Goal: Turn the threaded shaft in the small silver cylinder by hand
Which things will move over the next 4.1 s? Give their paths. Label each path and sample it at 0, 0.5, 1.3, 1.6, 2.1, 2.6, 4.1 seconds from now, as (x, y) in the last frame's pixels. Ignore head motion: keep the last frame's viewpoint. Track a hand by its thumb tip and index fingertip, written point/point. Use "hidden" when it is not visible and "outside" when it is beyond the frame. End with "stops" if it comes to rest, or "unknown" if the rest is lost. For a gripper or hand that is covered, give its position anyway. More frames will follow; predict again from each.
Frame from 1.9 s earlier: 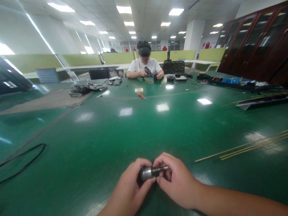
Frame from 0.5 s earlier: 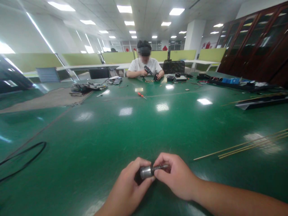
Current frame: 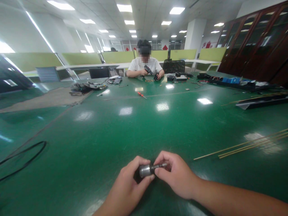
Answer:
small silver cylinder with shaft: (146, 170) (145, 170) (144, 169) (144, 168) (142, 166) (140, 165) (135, 163)
left hand: (151, 174)/(150, 167) (151, 174)/(150, 167) (150, 172)/(149, 164) (150, 171)/(149, 164) (148, 167)/(147, 163) (146, 166)/(145, 162) (142, 163)/(141, 159)

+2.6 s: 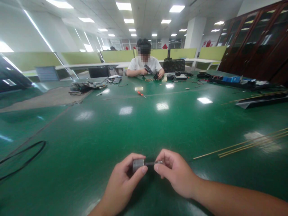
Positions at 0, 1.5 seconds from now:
left hand: (146, 166)/(145, 162) (141, 162)/(141, 159)

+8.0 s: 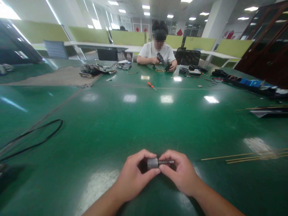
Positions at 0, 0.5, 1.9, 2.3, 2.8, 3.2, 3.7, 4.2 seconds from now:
small metal coil spring: (164, 162) (165, 162) (166, 163) (166, 163) (167, 162) (168, 162) (169, 161) (170, 160)
left hand: (159, 170)/(157, 161) (159, 169)/(157, 161) (158, 171)/(155, 161) (159, 171)/(155, 161) (158, 170)/(154, 161) (157, 169)/(154, 159) (156, 168)/(153, 159) (155, 166)/(152, 157)
right hand: (160, 168)/(159, 166) (161, 167)/(161, 166) (162, 168)/(163, 169) (163, 167)/(164, 168) (164, 167)/(165, 167) (164, 166)/(165, 166) (166, 164)/(167, 166) (167, 163)/(168, 165)

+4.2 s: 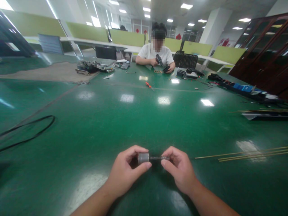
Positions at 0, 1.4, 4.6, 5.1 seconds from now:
small silver cylinder with shaft: (145, 158) (139, 148) hidden (146, 162)
small metal coil spring: (165, 158) (173, 148) hidden (157, 159)
left hand: (150, 163)/(147, 155) (143, 149)/(134, 152) unknown
right hand: (162, 160)/(163, 162) (176, 143)/(174, 159) (150, 176)/(146, 162) (155, 168)/(152, 152)

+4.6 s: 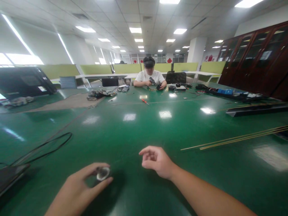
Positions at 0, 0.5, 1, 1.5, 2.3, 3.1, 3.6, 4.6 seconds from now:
right hand: (142, 165)/(140, 157) (148, 163)/(145, 150) (147, 160)/(146, 156) (146, 158)/(147, 158) (147, 158)/(148, 159) stops

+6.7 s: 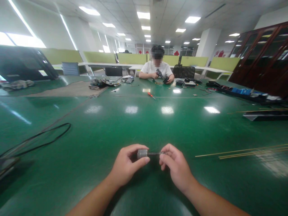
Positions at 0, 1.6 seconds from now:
small silver cylinder with shaft: (144, 154) (138, 143)
small metal coil spring: (163, 153) (167, 147)
left hand: (149, 159)/(148, 152) (145, 147)/(143, 141)
right hand: (160, 155)/(162, 156) (169, 145)/(167, 156)

